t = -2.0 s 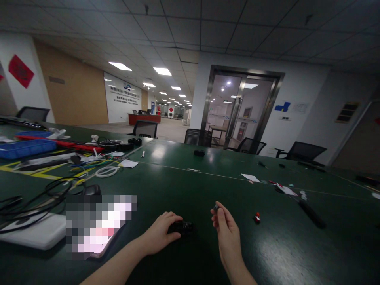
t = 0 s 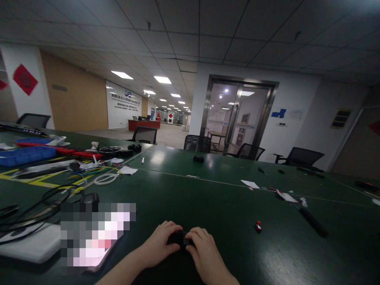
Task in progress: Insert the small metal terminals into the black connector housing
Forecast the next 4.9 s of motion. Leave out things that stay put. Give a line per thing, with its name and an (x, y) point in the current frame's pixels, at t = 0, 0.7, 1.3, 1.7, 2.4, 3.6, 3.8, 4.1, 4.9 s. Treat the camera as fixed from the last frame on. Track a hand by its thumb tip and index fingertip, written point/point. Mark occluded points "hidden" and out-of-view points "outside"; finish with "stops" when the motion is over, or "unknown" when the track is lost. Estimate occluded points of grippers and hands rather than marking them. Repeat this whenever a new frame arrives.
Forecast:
small metal terminal: (186, 241) (186, 239) (187, 240) (186, 239) (186, 242) (187, 240) (187, 241) (188, 238) (199, 226)
right hand: (190, 246)/(183, 242) (192, 253)/(188, 230) (193, 249)/(188, 232) (193, 248)/(189, 233) (190, 251)/(185, 241) (192, 249)/(187, 241) (192, 248)/(187, 242) (193, 244)/(189, 237) (200, 230)/(199, 224)

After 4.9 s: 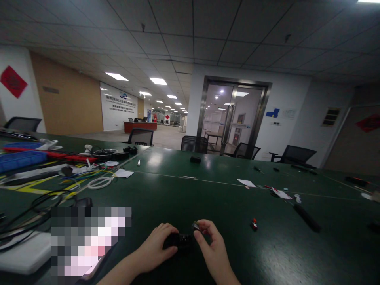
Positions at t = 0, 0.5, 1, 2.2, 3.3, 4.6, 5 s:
small metal terminal: (195, 226) (202, 220) (204, 219) (204, 219) (196, 225) (183, 239) (183, 238)
left hand: (173, 250)/(180, 237) (173, 250)/(179, 237) (173, 250)/(180, 237) (173, 250)/(180, 238) (174, 250)/(180, 237) (174, 245)/(181, 230) (174, 241)/(180, 229)
right hand: (196, 230)/(195, 225) (204, 223)/(203, 218) (207, 221)/(205, 216) (206, 222)/(205, 215) (199, 228)/(197, 221) (190, 253)/(188, 229) (191, 248)/(187, 231)

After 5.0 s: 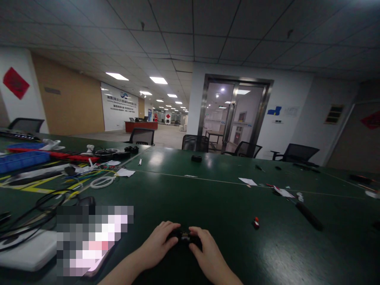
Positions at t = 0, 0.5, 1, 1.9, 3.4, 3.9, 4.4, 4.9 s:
small metal terminal: (185, 236) (186, 236) (186, 237) (185, 238) (188, 239) (195, 227) (204, 220) (208, 216)
left hand: (176, 239)/(182, 228) (177, 242)/(183, 229) (178, 242)/(183, 233) (179, 244)/(183, 232) (177, 249)/(183, 236) stops
right hand: (193, 247)/(189, 230) (193, 246)/(189, 231) (194, 244)/(189, 231) (192, 244)/(189, 232) (191, 248)/(187, 240) (196, 232)/(195, 225) (204, 223)/(203, 216) (211, 220)/(211, 211)

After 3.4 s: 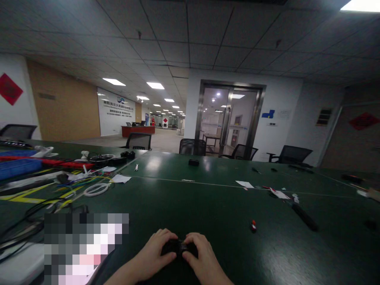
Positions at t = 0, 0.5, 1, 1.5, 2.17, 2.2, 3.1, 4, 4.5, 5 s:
small metal terminal: (184, 246) (191, 233) (200, 225) (205, 221) (206, 222) (205, 222) (204, 223) (192, 234) (182, 247) (182, 251)
right hand: (187, 255)/(184, 246) (192, 238)/(191, 231) (200, 228)/(200, 221) (207, 225)/(207, 216) (210, 222)/(207, 216) (209, 222)/(207, 216) (206, 224)/(205, 219) (194, 237)/(192, 230) (186, 254)/(180, 249) (187, 261)/(180, 250)

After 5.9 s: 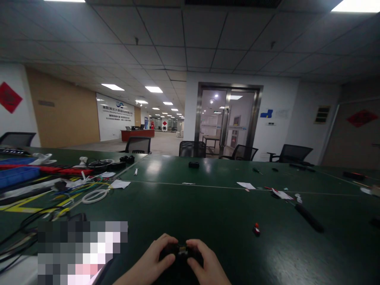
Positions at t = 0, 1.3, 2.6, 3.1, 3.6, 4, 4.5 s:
small metal terminal: (183, 250) (182, 249) (181, 253) (184, 247) (198, 232) (205, 227) (210, 223)
right hand: (190, 261)/(185, 243) (188, 254)/(187, 240) (184, 258)/(179, 248) (188, 248)/(184, 244) (199, 236)/(198, 229) (207, 230)/(207, 221) (212, 227)/(212, 219)

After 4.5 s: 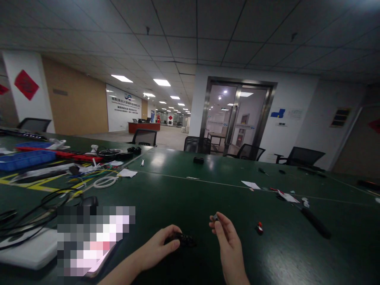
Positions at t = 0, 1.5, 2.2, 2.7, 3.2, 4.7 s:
small metal terminal: (215, 218) (211, 219) (200, 228) (188, 244) (188, 248) (186, 241)
left hand: (181, 242)/(183, 238) (180, 249)/(182, 237) (179, 253)/(184, 238) (178, 254)/(184, 238) (179, 254)/(185, 239) (180, 244)/(185, 238)
right hand: (218, 221)/(216, 214) (212, 223)/(212, 215) (200, 232)/(198, 225) (192, 249)/(185, 244) (192, 253)/(185, 248) (193, 250)/(187, 235)

